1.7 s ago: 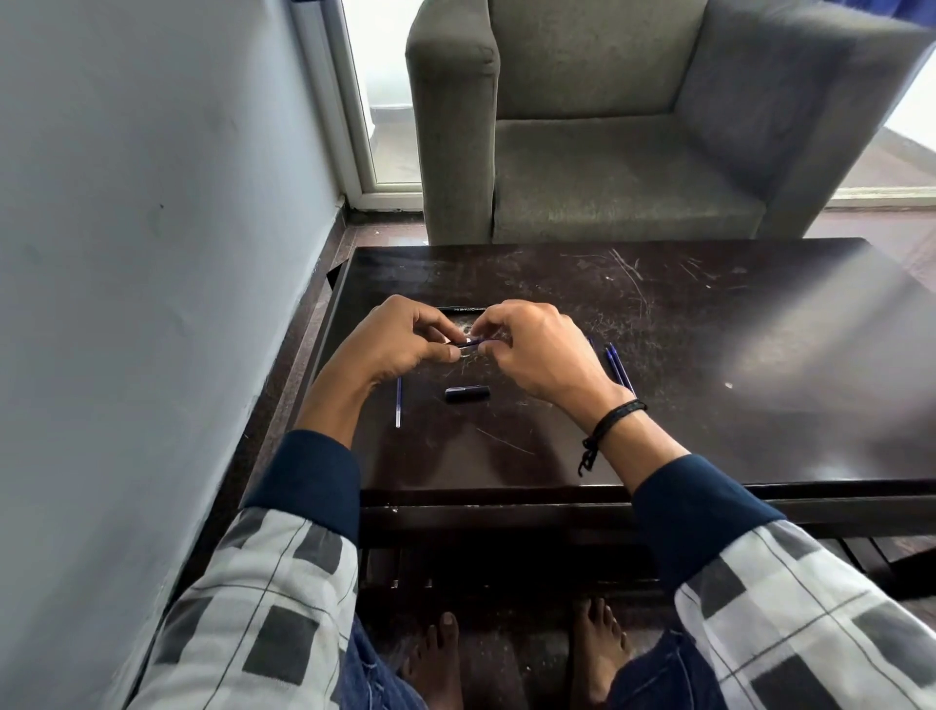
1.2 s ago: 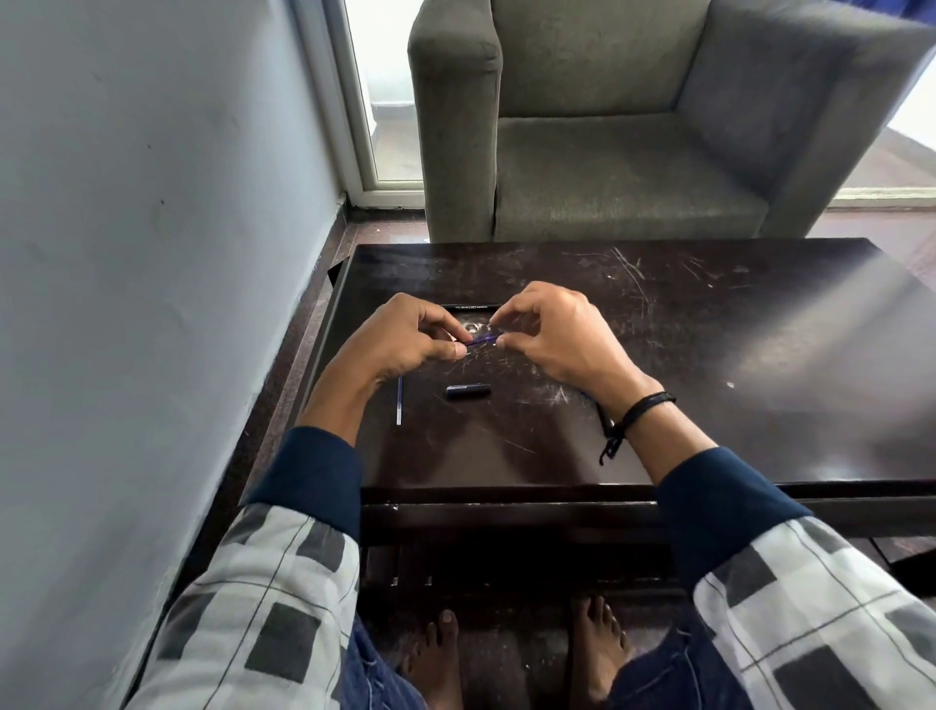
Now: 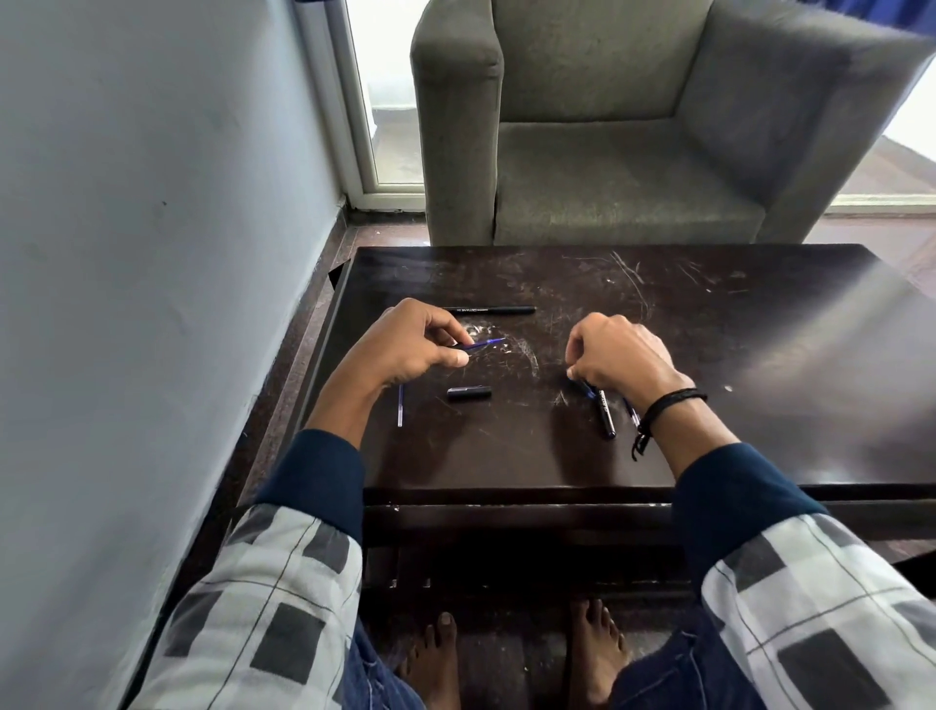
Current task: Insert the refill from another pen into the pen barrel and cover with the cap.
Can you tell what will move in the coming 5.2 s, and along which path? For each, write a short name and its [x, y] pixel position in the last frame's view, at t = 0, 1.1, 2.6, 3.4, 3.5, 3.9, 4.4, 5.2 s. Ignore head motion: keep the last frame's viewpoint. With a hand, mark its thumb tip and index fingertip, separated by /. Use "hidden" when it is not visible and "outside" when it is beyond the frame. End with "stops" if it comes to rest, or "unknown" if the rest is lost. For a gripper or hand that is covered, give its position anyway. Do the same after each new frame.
black pen grip with blue tip: [582, 385] [520, 333] [494, 345] stops
right hand: [582, 368]/[573, 364] [532, 326]/[528, 320] [503, 341]/[506, 344] [498, 333]/[508, 343] [499, 339]/[506, 338] [496, 340]/[504, 339] [494, 337]/[503, 346] [490, 336]/[501, 346]

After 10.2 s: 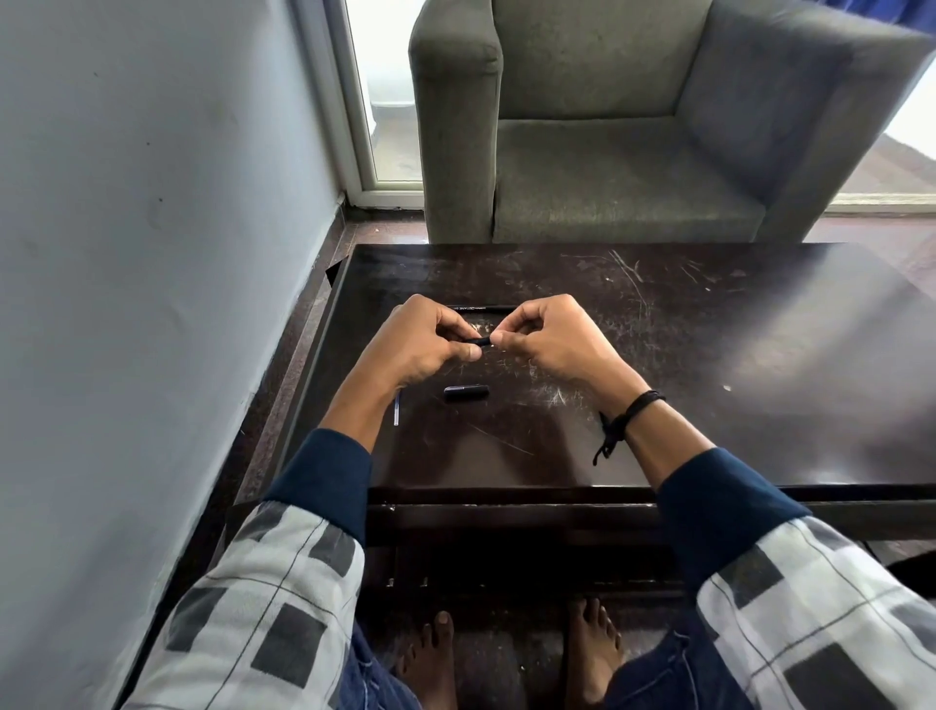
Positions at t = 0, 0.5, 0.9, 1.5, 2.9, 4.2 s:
black pen barrel: [471, 341] [473, 341] [473, 334] [458, 317] [441, 337] [462, 349]
black pen grip with blue tip: [486, 341] [489, 341] [489, 332] [477, 307] [459, 328] [483, 344]
black pen cap: [465, 392] [465, 392] [465, 392] [465, 392] [462, 404] [504, 336]
left hand: [478, 357]/[480, 341] [479, 356]/[482, 341] [485, 348]/[484, 334] [466, 324]/[466, 327] [454, 351]/[449, 343] [450, 360]/[464, 349]
right hand: [490, 337]/[499, 343] [492, 331]/[503, 343] [493, 318]/[505, 338] [490, 334]/[506, 338] [468, 412]/[469, 397] [514, 334]/[514, 321]

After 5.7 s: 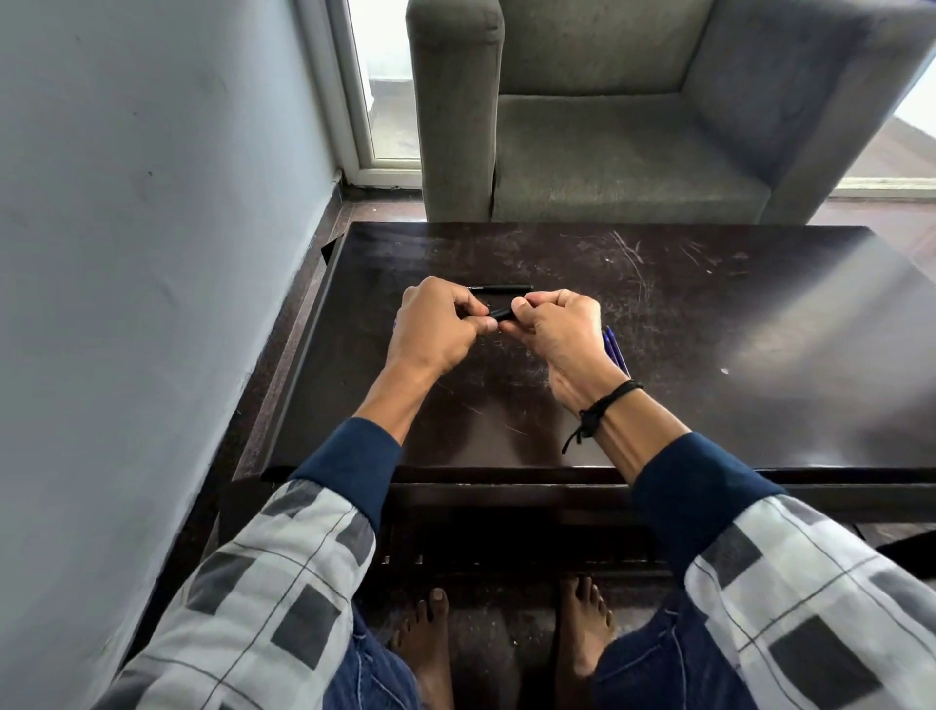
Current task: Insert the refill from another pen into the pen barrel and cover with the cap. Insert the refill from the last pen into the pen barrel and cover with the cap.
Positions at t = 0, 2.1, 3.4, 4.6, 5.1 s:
black pen barrel: [487, 318] [459, 293] [476, 294] stops
black pen cap: [506, 315] [500, 288] [513, 292] stops
black pen barrel: hidden hidden [580, 390] [493, 326] [493, 327]
black pen cap: hidden hidden [536, 344] [479, 322] [464, 316]
left hand: [494, 322]/[486, 310] [420, 293]/[426, 287] [464, 318]/[464, 318] [476, 317]/[476, 314] [460, 303]/[461, 302]
right hand: [516, 304]/[525, 303] [530, 322]/[527, 307] [540, 369]/[546, 347] [488, 330]/[495, 338] [471, 317]/[497, 343]

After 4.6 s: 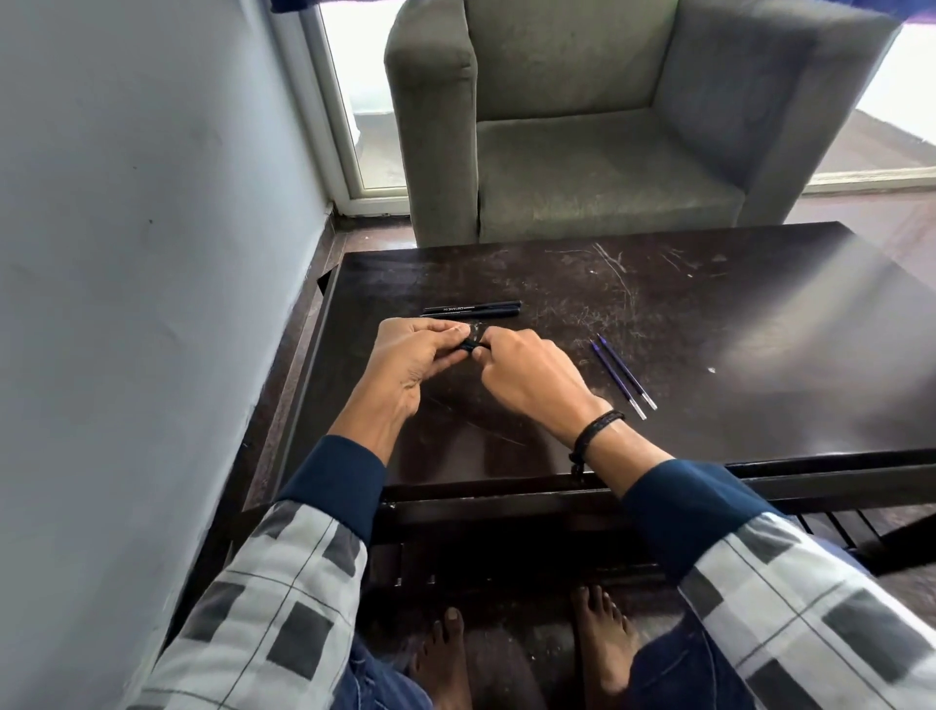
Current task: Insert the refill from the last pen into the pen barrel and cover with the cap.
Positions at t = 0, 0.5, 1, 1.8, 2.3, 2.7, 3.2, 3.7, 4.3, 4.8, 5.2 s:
black pen barrel: [484, 344] [483, 346] [494, 341] [494, 343] [492, 327] [484, 343] stops
black pen cap: [469, 341] [455, 336] [438, 328] [454, 392] stops
black pen grip with blue tip: hidden hidden [483, 334] [523, 296] [511, 306] stops
left hand: [467, 336]/[468, 333] [451, 324]/[452, 323] [435, 335]/[431, 328] [472, 332]/[468, 350] [490, 334]/[486, 350] [484, 332]/[491, 356] stops
right hand: [480, 348]/[488, 355] [462, 337]/[489, 360] [501, 349]/[500, 364] [508, 305]/[512, 311] [510, 288]/[513, 306] [516, 301]/[509, 308] [509, 301]/[510, 305] [503, 308]/[507, 310] stops

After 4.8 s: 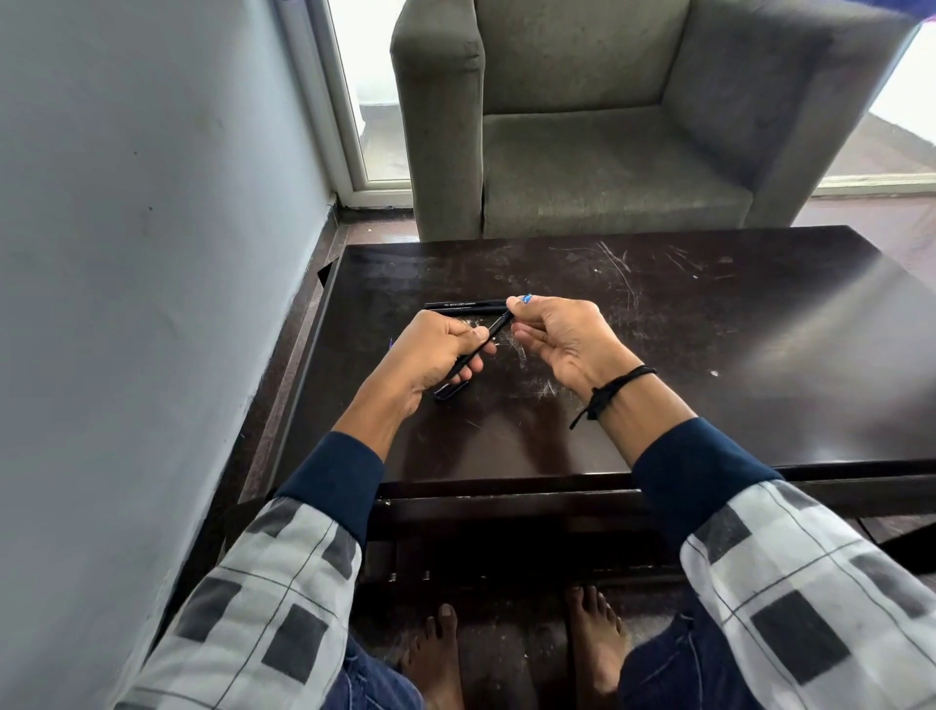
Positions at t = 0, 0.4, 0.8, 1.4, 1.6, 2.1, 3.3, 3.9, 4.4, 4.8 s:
black pen barrel: [483, 341] [483, 341] [482, 342] [484, 343] [483, 343] [484, 343] [464, 366] [469, 355] stops
black pen grip with blue tip: [519, 305] [518, 305] [520, 305] [522, 309] [509, 318] [510, 320] [512, 302] [503, 313] [498, 320] [499, 320]
left hand: [483, 327]/[489, 352] [482, 329]/[488, 354] [482, 329]/[490, 353] [484, 331]/[489, 356] [483, 330]/[489, 355] [485, 329]/[491, 355] [497, 324]/[495, 335] [489, 317]/[499, 342] [486, 317]/[497, 342] [488, 319]/[493, 332]
right hand: [504, 302]/[511, 304] [500, 302]/[509, 301] [501, 308]/[511, 300] [501, 311]/[511, 298] [503, 309]/[513, 298] [508, 314]/[513, 299] [492, 319]/[502, 288] [499, 324]/[501, 284] [493, 316]/[500, 297] [506, 323]/[502, 292]

